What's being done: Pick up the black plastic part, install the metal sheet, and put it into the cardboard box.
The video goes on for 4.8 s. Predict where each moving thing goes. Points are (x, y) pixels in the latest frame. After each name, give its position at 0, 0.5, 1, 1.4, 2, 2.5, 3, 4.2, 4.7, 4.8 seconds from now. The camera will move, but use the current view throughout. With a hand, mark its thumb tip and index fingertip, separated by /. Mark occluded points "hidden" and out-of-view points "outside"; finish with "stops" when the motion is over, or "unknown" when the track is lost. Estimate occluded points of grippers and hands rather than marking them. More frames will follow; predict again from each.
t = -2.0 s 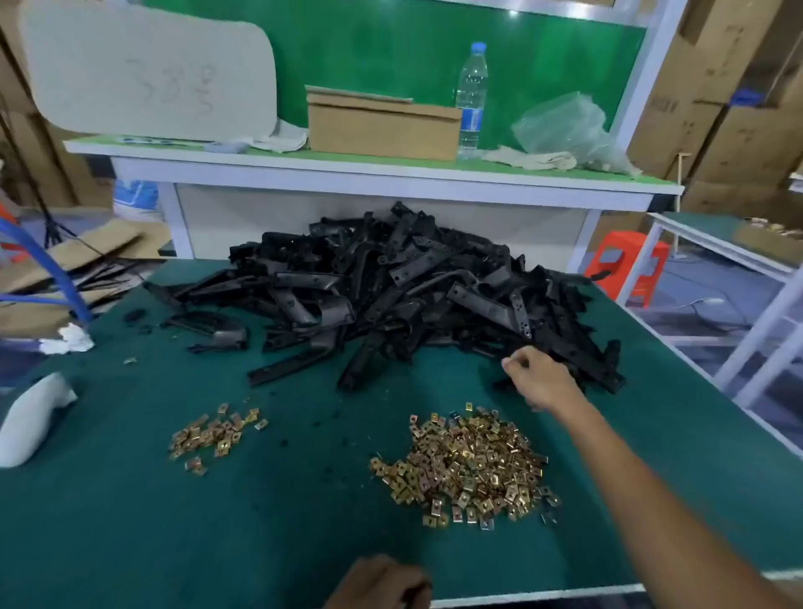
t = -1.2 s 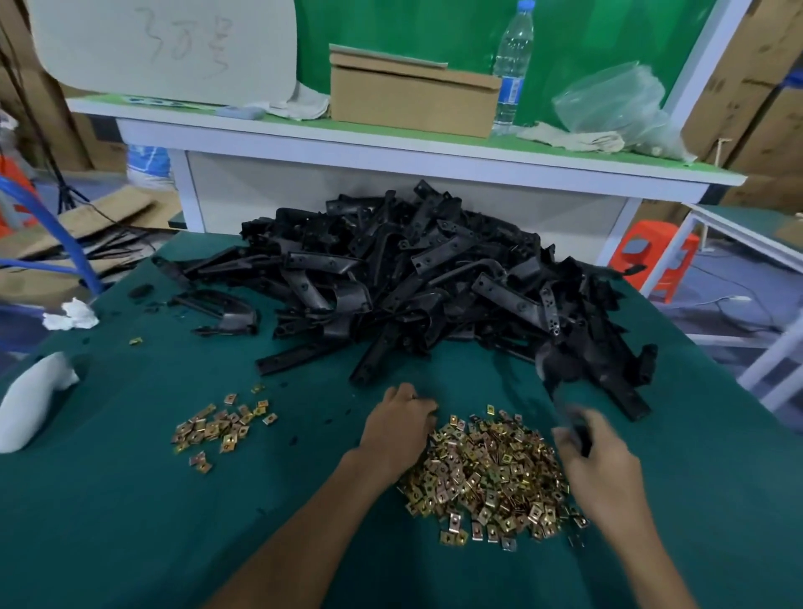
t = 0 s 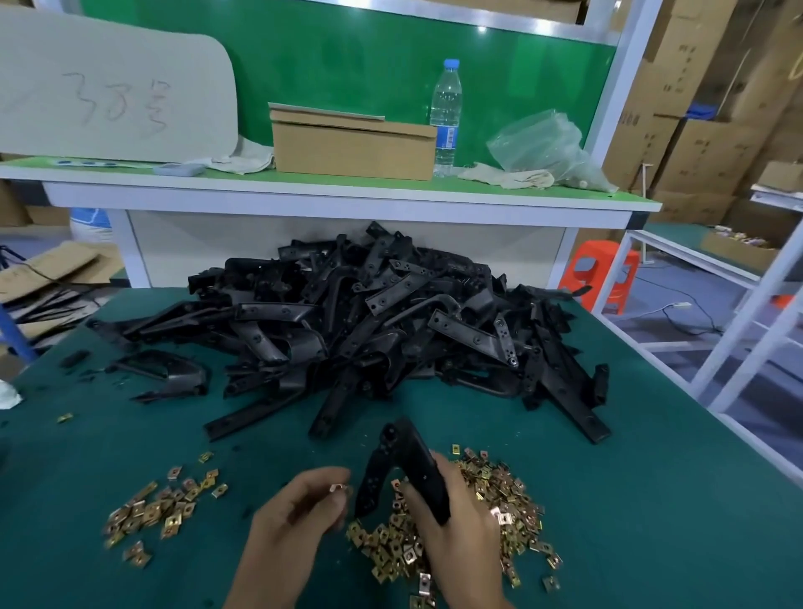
black plastic bracket: (409, 461) (414, 475) (407, 487) (430, 518) (460, 500) (452, 505) (443, 511) (534, 583) hidden hidden
brass metal clip: (338, 488) (357, 503) (363, 507) (395, 547) (430, 514) (421, 518) hidden (491, 590) hidden hidden
brass metal clip: hidden hidden hidden hidden hidden hidden (416, 478) (518, 543) hidden hidden
left hand: (338, 501)/(353, 486) (362, 511)/(370, 497) (362, 506)/(373, 492) (396, 540)/(406, 533) (419, 458)/(419, 456) (395, 478)/(407, 457) (407, 479)/(424, 455) (484, 504)/(495, 486) (400, 448)/(395, 431) unknown
right hand: (401, 491)/(421, 454) (401, 521)/(433, 458) (404, 536)/(419, 477) (417, 571)/(439, 512) (446, 547)/(463, 500) (438, 546)/(456, 495) (429, 552)/(446, 498) outside/(542, 574) outside outside

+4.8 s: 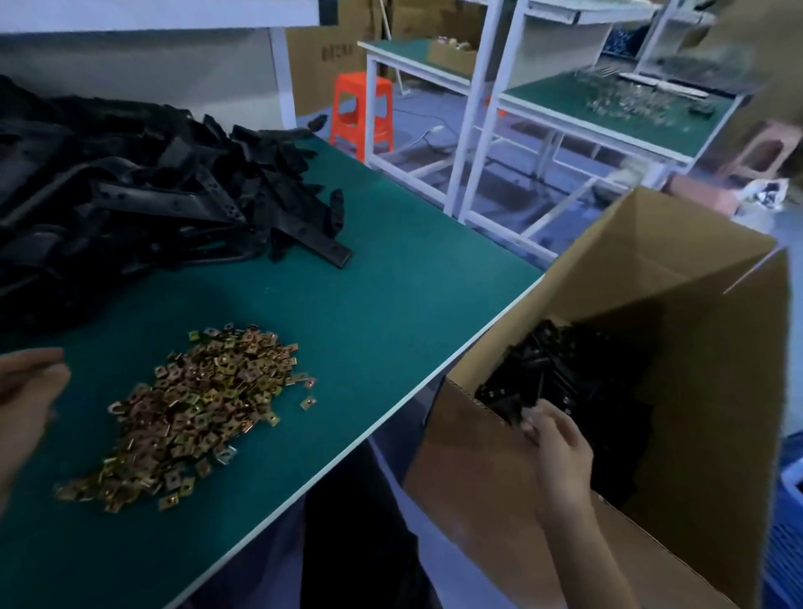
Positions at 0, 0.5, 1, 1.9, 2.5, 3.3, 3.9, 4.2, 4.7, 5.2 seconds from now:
black plastic bracket: outside outside outside (209, 324) (230, 335) (130, 390) (36, 443) (13, 456) outside (11, 444)
brass metal clip: hidden hidden hidden hidden hidden (26, 395) outside outside (33, 481) (68, 458)
right hand: (534, 412)/(537, 403) (393, 419)/(388, 420) (184, 424)/(168, 416) (232, 368)/(239, 338) (243, 365)/(249, 330) (166, 416)/(190, 366) (117, 462)/(136, 392) (104, 469)/(127, 397) (101, 464)/(126, 398) (116, 450)/(135, 392)

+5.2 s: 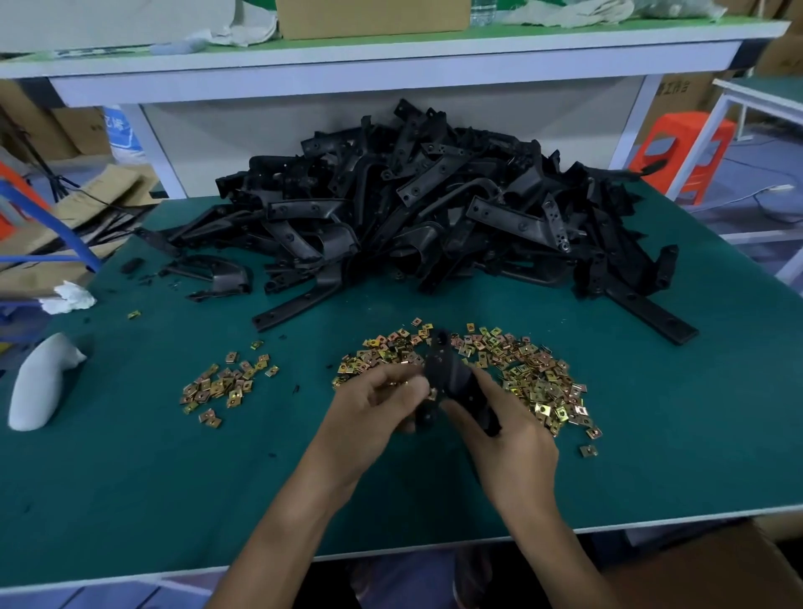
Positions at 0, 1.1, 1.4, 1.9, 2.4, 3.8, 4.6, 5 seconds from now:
black plastic bracket: (452, 377) (457, 371) (453, 371) (452, 376) (567, 413) hidden hidden hidden
black plastic bracket: (649, 311) (649, 311) (649, 311) (649, 311) (649, 311) (631, 305) (509, 363) (497, 368)
brass metal clip: hidden (408, 335) (426, 345) (431, 358) (532, 393) hidden hidden hidden
left hand: (418, 381)/(426, 378) (402, 338)/(413, 333) (419, 351)/(426, 345) (429, 359)/(432, 359) (522, 383)/(525, 379) (465, 324)/(467, 321) (449, 352)/(458, 341) (441, 360)/(450, 352)
right hand: (452, 404)/(468, 366) (458, 399)/(476, 362) (454, 401)/(473, 363) (452, 402)/(477, 368) (567, 471)/(601, 426) (612, 346)/(621, 349) (506, 414)/(526, 369) (496, 417)/(513, 373)

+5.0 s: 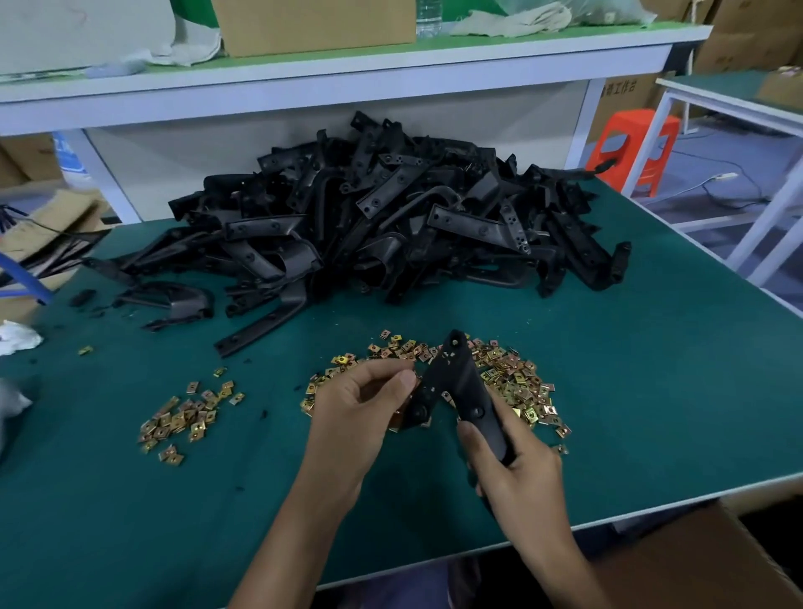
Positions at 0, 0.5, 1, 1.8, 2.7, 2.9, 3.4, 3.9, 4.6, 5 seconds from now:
black plastic bracket: (463, 379) (469, 383) (477, 382) (490, 375) (457, 388) (457, 387) (454, 390) (457, 387) hidden hidden
brass metal clip: (415, 375) (437, 390) (433, 389) (445, 377) (410, 403) (410, 403) (409, 406) (410, 395) hidden hidden
brass metal clip: hidden hidden hidden (398, 398) (419, 355) (418, 356) (417, 363) (435, 360) hidden hidden
left hand: (406, 376)/(414, 367) (433, 385)/(431, 380) (444, 399)/(430, 375) (427, 393)/(427, 390) (408, 362)/(422, 354) (405, 357)/(420, 349) (408, 354)/(415, 334) (422, 350)/(430, 342) (472, 392)/(486, 389) (414, 398)/(431, 388)
right hand: (465, 429)/(479, 382) (464, 427)/(478, 383) (472, 426)/(488, 381) (483, 419)/(496, 382) (461, 436)/(467, 393) (462, 436)/(467, 393) (456, 436)/(465, 393) (455, 432)/(463, 391) outside (502, 276)/(500, 266)

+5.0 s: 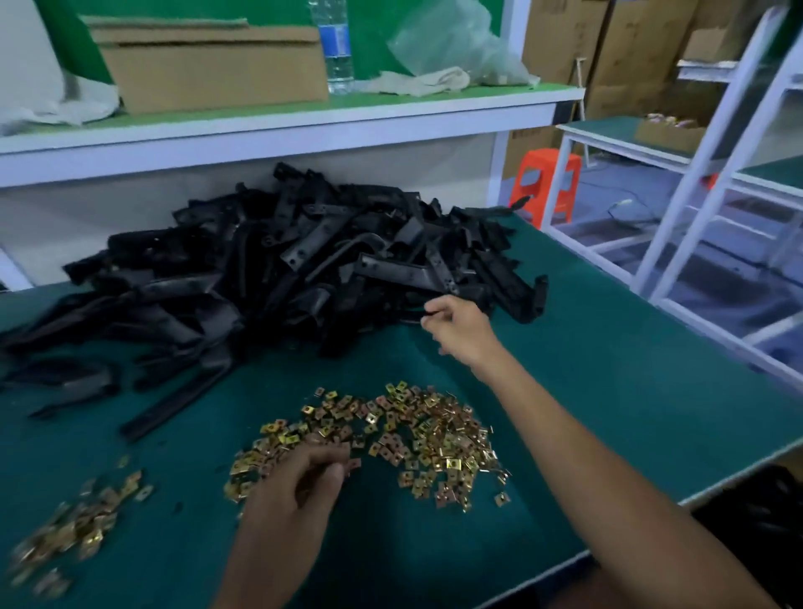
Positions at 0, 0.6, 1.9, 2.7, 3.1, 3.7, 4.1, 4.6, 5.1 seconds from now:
black plastic bracket: (400, 272) (426, 276) (334, 486) (330, 495) (328, 503) (338, 488) (338, 484) (338, 491) (336, 493)
brass metal clip: hidden hidden (292, 440) (300, 460) (302, 473) (322, 458) (322, 456) (320, 462) (315, 464)
left hand: (340, 464)/(355, 452) (374, 436)/(386, 424) (283, 435)/(305, 435) (293, 460)/(309, 436) (294, 480)/(310, 452) (303, 409)/(319, 415) (292, 401)/(294, 410) (291, 403)/(292, 402) (283, 398)/(284, 397)
right hand: (424, 317)/(423, 307) (417, 313)/(423, 299) (340, 518)/(350, 467) (348, 575)/(336, 499) (353, 575)/(340, 502) (354, 558)/(348, 492) (352, 551)/(349, 483) (353, 561)/(351, 490) (358, 549)/(352, 483)

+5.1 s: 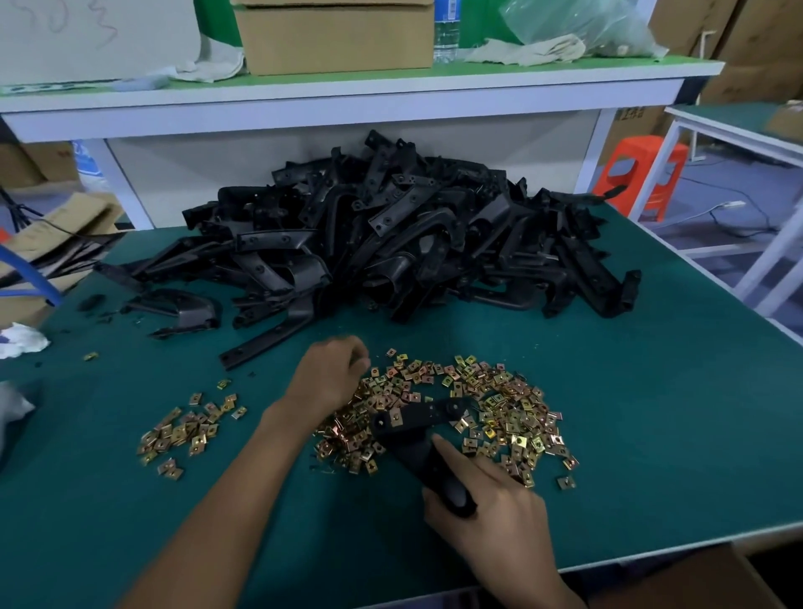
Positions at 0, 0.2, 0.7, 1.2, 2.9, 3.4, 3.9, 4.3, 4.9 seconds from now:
black plastic bracket: (414, 446) (413, 444) (411, 447) (411, 453) (542, 486) outside hidden hidden hidden
black plastic bracket: (504, 296) (504, 296) (504, 296) (504, 296) (504, 296) (504, 296) (504, 296) (484, 297) (536, 301)
brass metal clip: (395, 417) (396, 415) (392, 419) hidden (541, 433) hidden hidden hidden hidden
brass metal clip: hidden hidden (398, 364) (423, 400) (587, 451) hidden hidden hidden hidden
left hand: (365, 354)/(365, 354) (377, 367)/(375, 366) (392, 368)/(409, 365) (418, 396)/(433, 398) unknown
right hand: (429, 501)/(426, 442) (427, 500)/(424, 441) (424, 502)/(425, 442) (423, 502)/(423, 444) (533, 532)/(573, 485) outside (522, 308)/(519, 303) (489, 288)/(506, 292) (493, 300)/(510, 323)

